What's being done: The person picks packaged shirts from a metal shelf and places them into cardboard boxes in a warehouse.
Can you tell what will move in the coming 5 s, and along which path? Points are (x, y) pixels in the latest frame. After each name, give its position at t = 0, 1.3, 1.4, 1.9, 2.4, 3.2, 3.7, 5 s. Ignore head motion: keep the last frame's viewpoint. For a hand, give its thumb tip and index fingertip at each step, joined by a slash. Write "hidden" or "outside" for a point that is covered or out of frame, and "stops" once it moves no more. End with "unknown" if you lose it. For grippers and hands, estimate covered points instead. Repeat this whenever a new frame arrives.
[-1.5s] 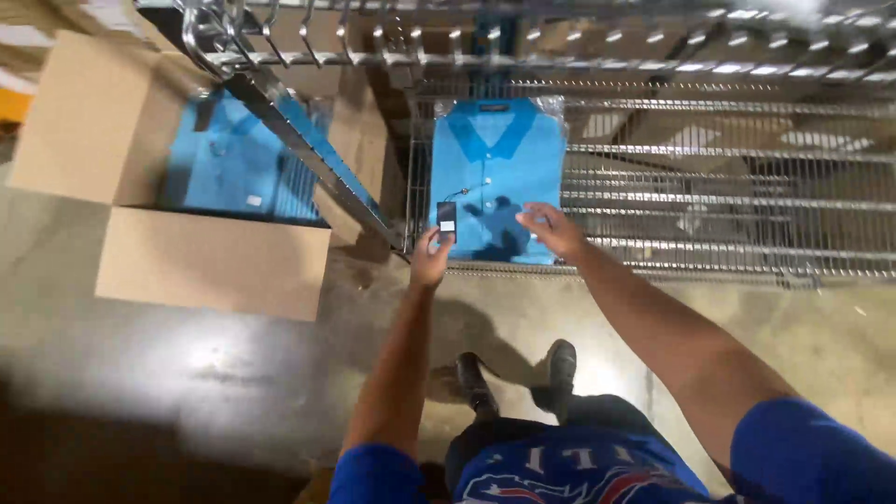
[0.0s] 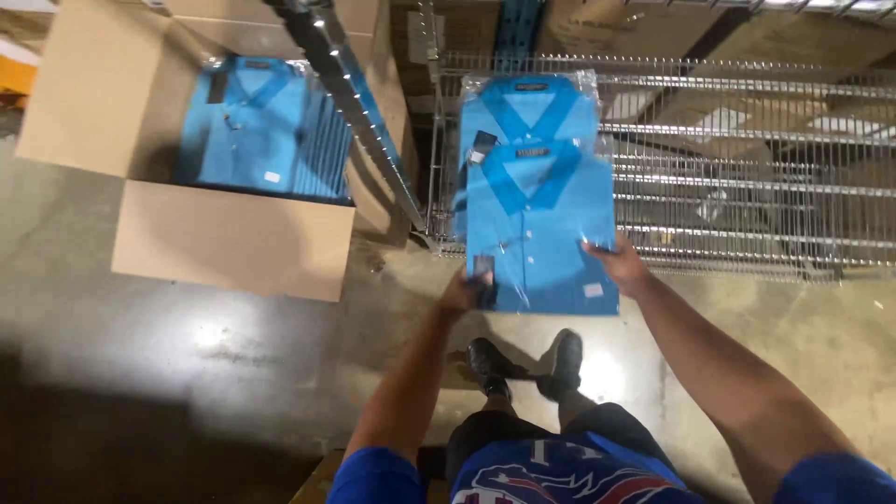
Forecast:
packaged blue polo shirt: (540, 228) (404, 380) (370, 389) (270, 351) (242, 255) (243, 141) (248, 133) (251, 143)
left hand: (498, 272)/(494, 275) (396, 479)/(388, 463) (357, 493)/(355, 474) (233, 456)/(239, 439) (200, 337)/(191, 323) (166, 159)/(162, 157) (199, 169)/(179, 135) (334, 313)/(344, 295)
right hand: (577, 249)/(584, 232) (472, 383)/(458, 338) (432, 389)/(446, 322) (307, 315)/(317, 282) (270, 222)/(286, 200) (288, 146)/(313, 128) (271, 139)/(317, 122) (395, 411)/(404, 396)

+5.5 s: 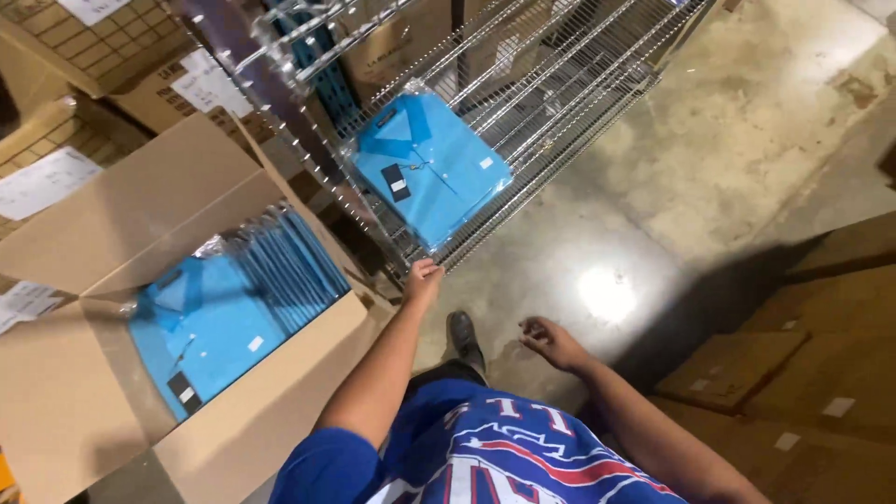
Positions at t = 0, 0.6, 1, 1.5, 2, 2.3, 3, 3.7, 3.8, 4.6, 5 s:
packaged blue polo shirt: (430, 165) (430, 165) (430, 165) (423, 162) (425, 157) (425, 162) (518, 216) (476, 277) (465, 299) (333, 402) (293, 394)
left hand: (447, 266)/(434, 258) (439, 219)/(419, 219) (441, 203)/(420, 207) (442, 205)/(411, 209) (433, 205)/(400, 209) (431, 196)/(411, 216) (517, 245)/(520, 259) (510, 351)/(480, 365) (501, 370)/(472, 383) outside outside
right hand: (517, 337)/(521, 324) (503, 222)/(503, 214) (493, 182)/(490, 176) (486, 161)/(483, 148) (481, 146)/(478, 121) (473, 144)/(477, 128) (544, 177)/(538, 181) (516, 233)/(496, 219) (503, 246)/(488, 240) (342, 357)/(336, 338) (290, 353)/(290, 335)

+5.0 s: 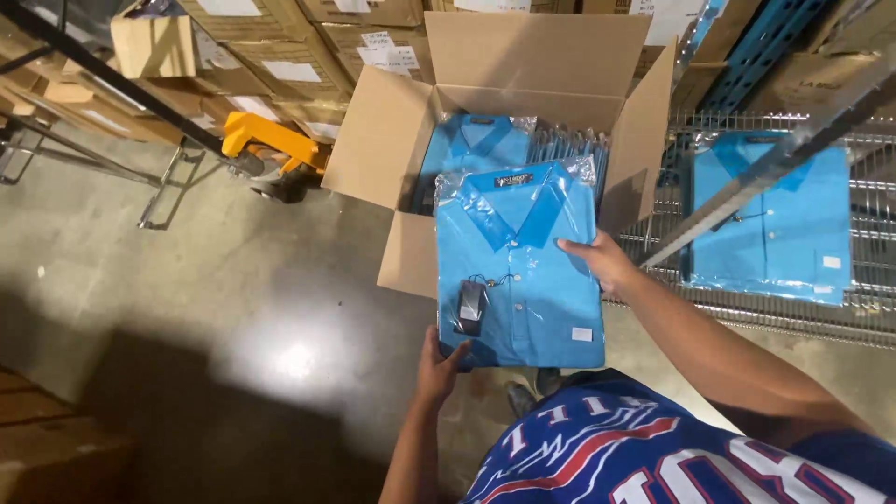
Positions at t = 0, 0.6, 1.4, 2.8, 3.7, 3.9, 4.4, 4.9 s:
packaged blue polo shirt: (518, 266) (480, 184) (471, 165) stops
left hand: (469, 341)/(455, 331) (434, 217)/(421, 206) (423, 203)/(421, 190) (558, 328)/(554, 318) (693, 347)/(677, 335) (727, 325)/(708, 315) (745, 283)/(722, 277) (724, 266)/(687, 247)
right hand: (555, 241)/(561, 230) (510, 170)/(521, 160) (491, 175)/(526, 154) (606, 374)/(605, 375) (761, 392)/(757, 389) (778, 364)/(774, 362) (813, 302)/(809, 296) (826, 274)/(842, 250)

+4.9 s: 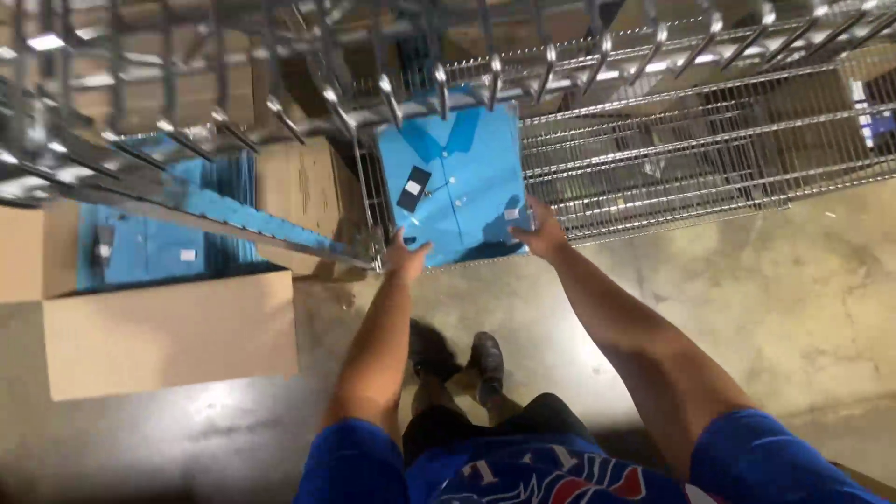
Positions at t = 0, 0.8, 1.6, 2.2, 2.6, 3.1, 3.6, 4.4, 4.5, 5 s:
packaged blue polo shirt: (456, 179) (456, 183) (506, 293) (414, 353) (251, 415) (168, 431) (152, 302) (172, 212) (176, 212) (145, 216)
left hand: (433, 243)/(404, 228) (431, 228)/(416, 233) (463, 354)/(454, 350) (381, 470)/(376, 470) outside outside (47, 404)/(58, 383) (102, 281)/(77, 271) (122, 280)/(101, 272) (112, 291)/(73, 279)
right hand: (500, 231)/(511, 201) (504, 203)/(510, 203) (558, 316)/(561, 272) (480, 328)/(482, 298) (283, 392)/(281, 359) (163, 411)/(173, 374) (162, 264)/(177, 244) (173, 178)/(212, 164) (168, 181)/(210, 167) (166, 217)/(198, 176)

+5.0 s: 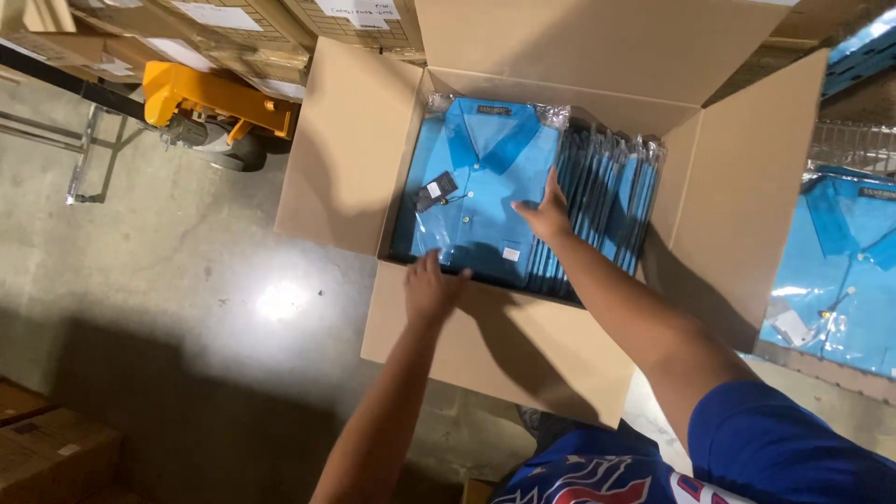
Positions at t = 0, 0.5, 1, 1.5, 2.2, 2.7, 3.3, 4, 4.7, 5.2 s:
packaged blue polo shirt: (837, 273) (837, 273) (837, 273) (837, 273) (837, 273) (846, 257) (850, 295) outside outside (631, 485)
left hand: (471, 274)/(438, 249) (480, 470)/(465, 449) outside/(568, 491) (727, 500)/(696, 465) (837, 372)/(773, 333) (801, 337)/(747, 291) (844, 347)/(770, 328) outside/(859, 491) outside outside
right hand: (513, 203)/(556, 168) (579, 368)/(576, 356) (695, 465)/(695, 457) (828, 458)/(824, 443) outside outside outside/(892, 340) outside outside outside/(776, 456)

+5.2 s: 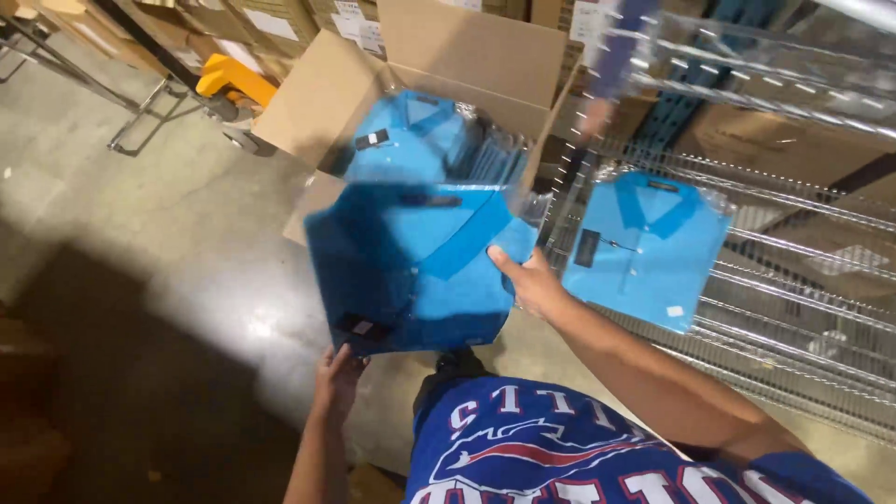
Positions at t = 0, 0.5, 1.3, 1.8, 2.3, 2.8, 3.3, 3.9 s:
packaged blue polo shirt: (416, 267) (374, 211) (403, 140) (396, 132) (402, 140) stops
left hand: (349, 344)/(345, 345) (317, 246)/(315, 244) (360, 160)/(348, 168) (369, 165)/(335, 142) (385, 186)/(361, 166) (395, 209)/(385, 195) (519, 291)/(519, 279) (595, 288)/(586, 277)
right hand: (494, 252)/(490, 234) (417, 172)/(425, 176) (438, 144)/(463, 127) (423, 150)/(456, 129) (423, 188)/(429, 163) (439, 222)/(438, 215) (541, 302)/(542, 300) (649, 313)/(655, 303)

